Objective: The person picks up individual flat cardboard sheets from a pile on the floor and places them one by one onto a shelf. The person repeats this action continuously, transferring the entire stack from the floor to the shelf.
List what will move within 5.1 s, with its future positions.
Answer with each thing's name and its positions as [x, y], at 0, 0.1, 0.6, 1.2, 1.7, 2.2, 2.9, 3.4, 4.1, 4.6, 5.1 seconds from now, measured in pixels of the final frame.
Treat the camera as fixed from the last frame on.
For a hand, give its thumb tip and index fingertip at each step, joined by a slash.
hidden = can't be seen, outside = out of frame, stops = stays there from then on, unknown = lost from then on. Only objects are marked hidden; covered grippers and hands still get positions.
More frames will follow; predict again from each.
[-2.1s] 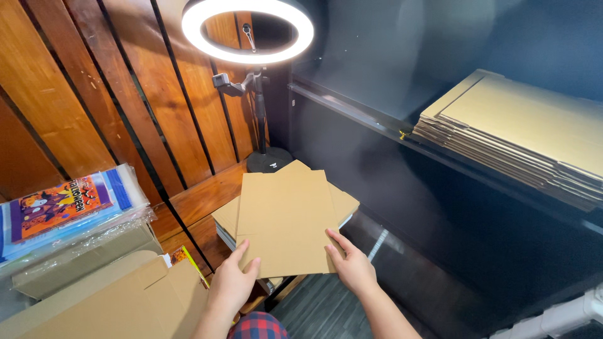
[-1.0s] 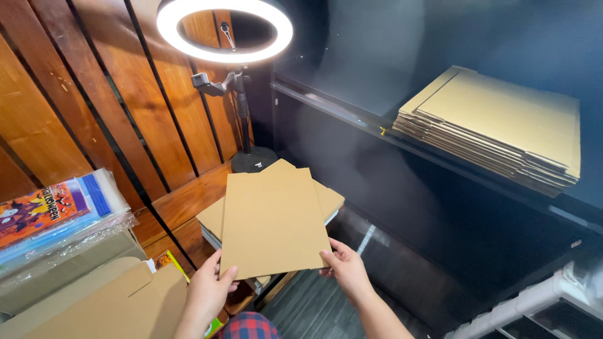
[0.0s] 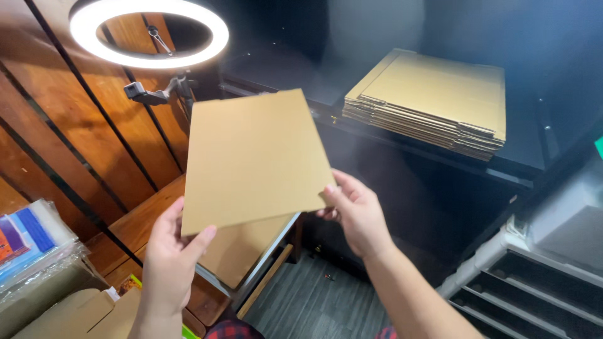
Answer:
flat brown cardboard sheet: [254, 155] [273, 137] [392, 90] [436, 92] [438, 93] [439, 90] [437, 86] stops
left hand: [210, 229]/[185, 198] [226, 206]/[202, 173] [341, 123]/[320, 103] [376, 112]/[355, 100] [361, 114]/[355, 97] [364, 106]/[361, 93] [374, 99]/[366, 93] [373, 98]/[365, 93] [381, 114]/[375, 92] [373, 130]/[377, 94] [361, 130]/[378, 95]
right hand: [325, 187]/[320, 171] [346, 173]/[344, 154] [459, 136]/[468, 122] [482, 143]/[503, 131] [487, 151]/[502, 130] [485, 138]/[496, 123] [486, 127]/[487, 117] [488, 127]/[486, 118] [484, 130]/[486, 119] stops

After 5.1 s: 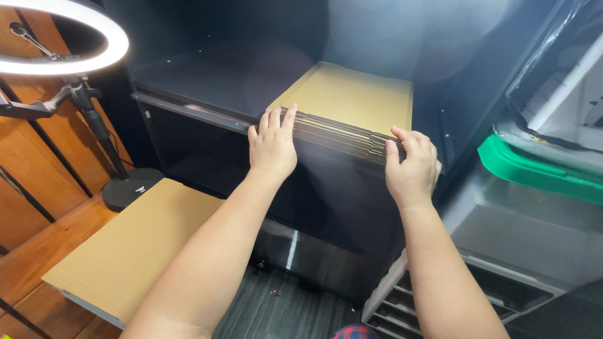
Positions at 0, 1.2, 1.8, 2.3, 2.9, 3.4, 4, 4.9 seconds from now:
left hand: [280, 143]/[294, 107] [278, 147]/[293, 108] [277, 147]/[293, 108] [279, 146]/[294, 107] [182, 232]/[174, 216] [89, 277]/[73, 268] [88, 283]/[73, 273] [79, 281]/[57, 271]
right hand: [390, 144]/[393, 131] [388, 145]/[393, 130] [387, 147]/[393, 130] [380, 156]/[394, 130] [335, 200]/[340, 187] [225, 248]/[221, 242] [184, 281]/[181, 268] [181, 283]/[185, 271]

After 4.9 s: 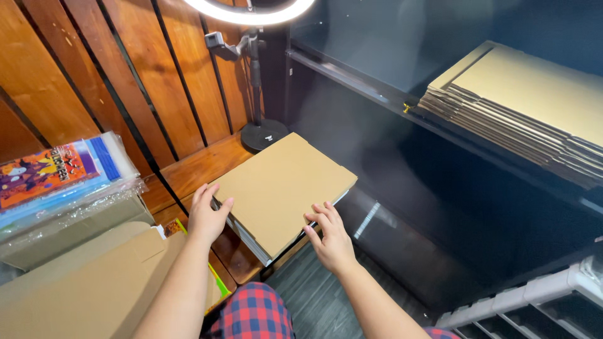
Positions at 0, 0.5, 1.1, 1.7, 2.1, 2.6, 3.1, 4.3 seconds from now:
left hand: [231, 198]/[216, 186] [230, 199]/[216, 187] [230, 199]/[203, 186] [230, 199]/[203, 184] [230, 198]/[204, 186] [220, 207]/[206, 204] [235, 231]/[215, 216] [244, 237]/[219, 219]
right hand: [304, 228]/[307, 219] [305, 230]/[311, 224] [284, 242]/[300, 235] [282, 242]/[298, 237] [284, 243]/[298, 238] [302, 238]/[319, 231] [324, 232]/[333, 219] [326, 233]/[332, 218]

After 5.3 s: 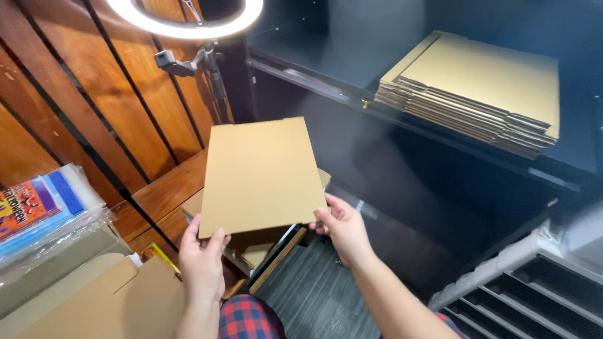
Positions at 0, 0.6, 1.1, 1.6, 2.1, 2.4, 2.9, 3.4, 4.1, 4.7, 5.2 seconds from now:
flat brown cardboard sheet: [262, 173] [396, 64] [474, 71] [478, 75] [478, 76] [480, 77] [480, 75] [483, 71] stops
left hand: [220, 230]/[198, 216] [333, 122]/[308, 101] [420, 96]/[396, 72] [422, 95]/[402, 76] [400, 88]/[385, 71] [410, 84]/[396, 67] [416, 82]/[408, 72] [420, 76]/[412, 70] [417, 77]/[408, 69] [417, 80]/[410, 71] [408, 95]/[398, 73]
right hand: [318, 210]/[316, 190] [472, 128]/[483, 106] [538, 129]/[557, 119] [540, 124]/[556, 118] [558, 130]/[586, 111] [543, 134]/[565, 116] [544, 127]/[561, 111] [545, 118]/[558, 106] [544, 119]/[555, 110] [543, 119]/[552, 110] [559, 118]/[566, 105]

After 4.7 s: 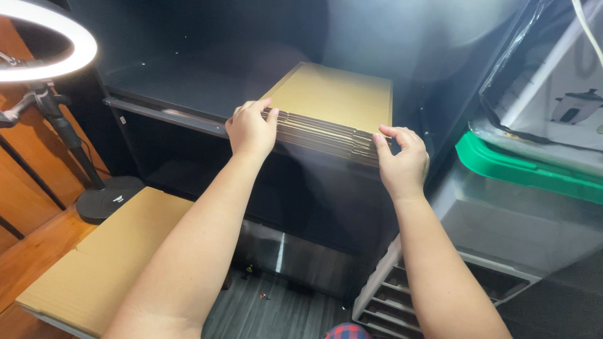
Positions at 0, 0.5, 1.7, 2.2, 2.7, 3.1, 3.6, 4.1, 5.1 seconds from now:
flat brown cardboard sheet: [334, 97] [330, 98] [262, 118] stops
flat brown cardboard sheet with notch: [109, 259] [109, 259] [109, 259] [109, 259] [105, 270] [102, 273] [103, 271] [103, 271] [110, 272]
left hand: [276, 110]/[269, 102] [268, 126]/[256, 105] [54, 304]/[33, 296] [49, 312]/[6, 301] [50, 313]/[9, 299] [48, 313]/[10, 298] [49, 314]/[14, 299] [47, 314]/[10, 298] [38, 313]/[19, 306]
right hand: [376, 135]/[380, 128] [383, 134]/[386, 123] [206, 265]/[203, 258] [166, 305]/[161, 288] [167, 311]/[159, 291] [168, 313]/[159, 290] [166, 312]/[160, 289] [167, 311]/[161, 289] [174, 300]/[174, 283]

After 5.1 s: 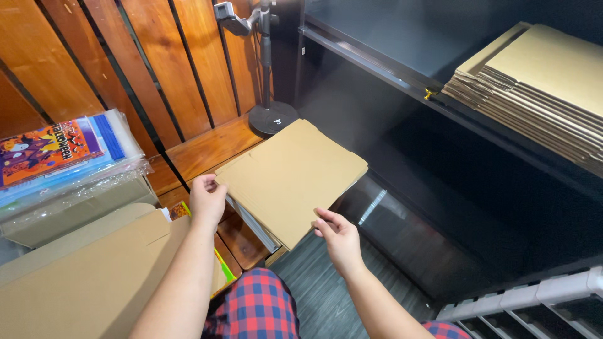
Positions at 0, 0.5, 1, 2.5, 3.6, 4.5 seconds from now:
flat brown cardboard sheet with notch: [292, 179] [293, 180] [295, 179] [299, 175] [533, 46] [601, 77]
left hand: [225, 187]/[214, 177] [224, 184]/[219, 200] [236, 186]/[237, 201] [253, 197]/[238, 200] [452, 97]/[417, 50] [528, 94]/[497, 55]
right hand: [316, 221]/[318, 208] [326, 222]/[333, 201] [341, 209]/[350, 193] [337, 218]/[343, 207] outside outside

